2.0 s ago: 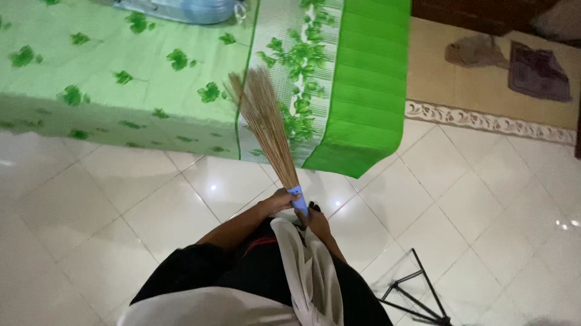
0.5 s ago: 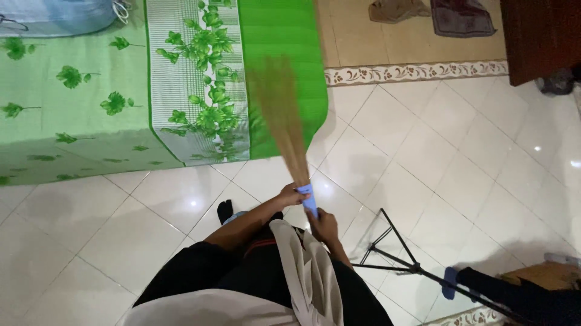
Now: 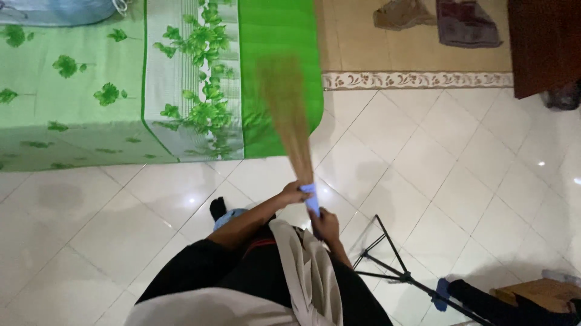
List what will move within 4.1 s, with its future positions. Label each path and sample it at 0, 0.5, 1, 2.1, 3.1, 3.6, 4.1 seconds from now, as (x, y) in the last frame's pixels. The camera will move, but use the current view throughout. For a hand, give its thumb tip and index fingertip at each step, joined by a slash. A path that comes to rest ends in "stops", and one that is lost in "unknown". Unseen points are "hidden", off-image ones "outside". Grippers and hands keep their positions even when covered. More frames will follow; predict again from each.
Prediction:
stick broom with blue handle: (295, 141) (314, 138) (313, 123) (279, 80) (216, 65) (207, 65) (245, 82)
left hand: (314, 195)/(311, 186) (324, 191)/(320, 180) (318, 180)/(311, 169) (280, 138)/(278, 130) (238, 120)/(233, 114) (229, 118)/(226, 114) (264, 127)/(259, 123)
right hand: (309, 208)/(314, 217) (317, 204)/(320, 216) (310, 194)/(310, 205) (267, 153)/(269, 160) (228, 136)/(237, 143) (223, 138)/(235, 144) (259, 148)/(266, 150)

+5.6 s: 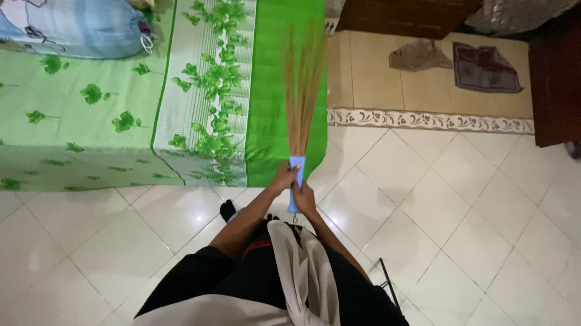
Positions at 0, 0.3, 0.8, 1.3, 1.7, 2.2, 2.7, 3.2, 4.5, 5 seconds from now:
stick broom with blue handle: (300, 118) (296, 115) (297, 94) (276, 72) (253, 73) (251, 71) (246, 77) (281, 88) (266, 102) (250, 89)
left hand: (300, 162)/(298, 163) (298, 163)/(295, 164) (293, 148)/(290, 145) (272, 123)/(271, 123) (256, 117)/(252, 123) (256, 119)/(255, 120) (257, 121)/(254, 122) (291, 133)/(290, 137) (286, 137)/(283, 142) (266, 125)/(263, 131)
right hand: (293, 179)/(295, 185) (293, 177)/(293, 182) (288, 162)/(288, 168) (267, 140)/(267, 149) (250, 130)/(253, 139) (257, 131)/(256, 140) (257, 132)/(258, 144) (291, 146)/(288, 154) (288, 151)/(286, 160) (269, 140)/(267, 151)

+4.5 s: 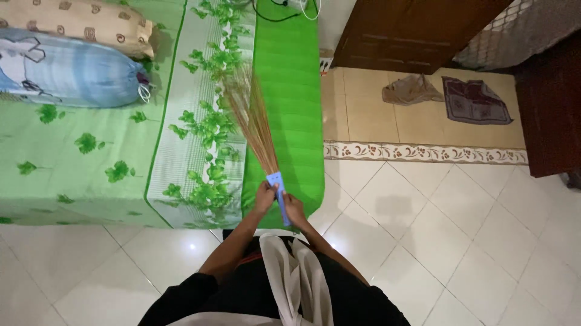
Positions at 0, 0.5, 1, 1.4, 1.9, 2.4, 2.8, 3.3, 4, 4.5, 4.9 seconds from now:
stick broom with blue handle: (261, 143) (244, 130) (228, 128) (222, 135) (237, 130) (255, 138) (254, 149) (240, 141) (218, 102) (225, 109) (217, 129)
left hand: (281, 178)/(279, 182) (261, 166)/(258, 172) (241, 162)/(238, 166) (237, 169)/(233, 173) (259, 170)/(256, 173) (278, 172)/(277, 172) (280, 182)/(279, 182) (268, 174)/(266, 174) (232, 162)/(225, 153) (233, 167)/(227, 159) (235, 178)/(230, 173)
right hand: (284, 191)/(282, 199) (264, 180)/(262, 191) (247, 178)/(248, 185) (243, 181)/(247, 188) (256, 177)/(260, 185) (276, 183)/(278, 190) (273, 192)/(277, 197) (264, 186)/(266, 193) (228, 171)/(231, 179) (229, 179)/(233, 183) (233, 186)/(237, 192)

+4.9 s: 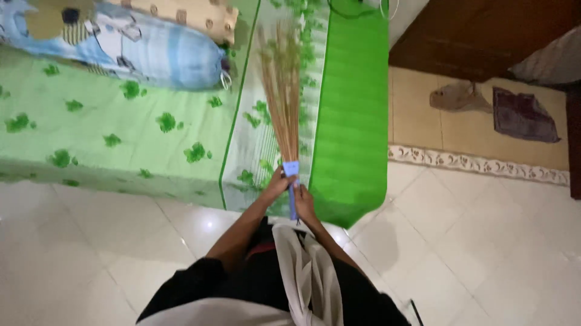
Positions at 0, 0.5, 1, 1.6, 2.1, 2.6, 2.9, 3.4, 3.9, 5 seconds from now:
stick broom with blue handle: (286, 125) (289, 136) (268, 134) (230, 141) (216, 141) (207, 144) (199, 145) (202, 143) (187, 143) (144, 124)
left hand: (296, 175)/(290, 169) (295, 195)/(289, 192) (272, 199)/(264, 191) (237, 203)/(233, 197) (227, 201)/(222, 195) (223, 196)/(219, 192) (221, 199)/(218, 194) (222, 198)/(219, 196) (213, 195)/(209, 194) (186, 169)/(185, 167)
right hand: (295, 184)/(295, 189) (292, 207)/(292, 201) (271, 208)/(270, 205) (235, 214)/(238, 218) (226, 213)/(230, 215) (223, 210)/(228, 212) (219, 211)/(225, 214) (219, 212)/(226, 209) (217, 209)/(222, 209) (190, 185)/(201, 181)

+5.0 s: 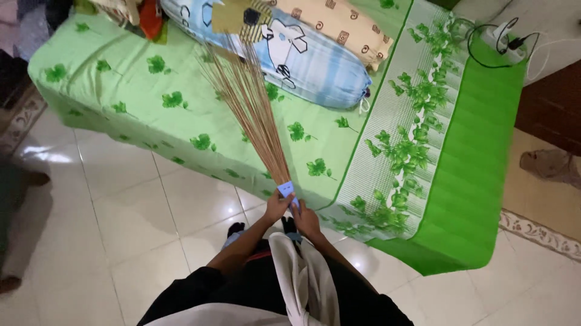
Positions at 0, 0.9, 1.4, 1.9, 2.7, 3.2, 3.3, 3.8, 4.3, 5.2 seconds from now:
stick broom with blue handle: (263, 138) (257, 129) (255, 148) (266, 169) (243, 164) (220, 135) (224, 121) (208, 111) (201, 102) (179, 94)
left hand: (293, 189)/(289, 184) (264, 194)/(264, 190) (265, 206)/(264, 203) (269, 227)/(268, 218) (250, 224)/(246, 214) (222, 195)/(221, 185) (219, 186)/(216, 177) (207, 172)/(206, 165) (200, 165)/(196, 154) (194, 157)/(186, 146)
right hand: (293, 204)/(299, 201) (258, 207)/(264, 208) (260, 221)/(266, 223) (260, 242)/(264, 245) (246, 235)/(251, 235) (218, 206)/(224, 206) (212, 200)/(220, 201) (200, 187)/(206, 192) (193, 180)/(202, 184) (181, 179)/(196, 176)

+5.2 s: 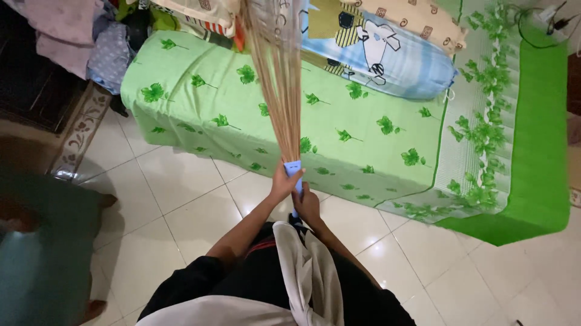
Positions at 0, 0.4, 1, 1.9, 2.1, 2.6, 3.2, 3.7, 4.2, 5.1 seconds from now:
stick broom with blue handle: (285, 109) (282, 129) (283, 120) (237, 117) (243, 138) (235, 128) (225, 123) (233, 127) (270, 129) (306, 148)
left hand: (302, 168)/(290, 158) (304, 176)/(292, 169) (310, 169)/(296, 163) (284, 161)/(278, 160) (284, 164)/(279, 171) (275, 153)/(270, 153) (265, 150)/(263, 154) (266, 154)/(262, 151) (296, 160)/(294, 168) (331, 192)/(328, 194)
right hand: (292, 189)/(300, 185) (298, 191)/(305, 192) (308, 180)/(307, 188) (287, 174)/(290, 178) (283, 178)/(287, 182) (276, 170)/(281, 174) (270, 167)/(276, 170) (272, 170)/(279, 177) (305, 179)/(310, 185) (326, 199)/(330, 204)

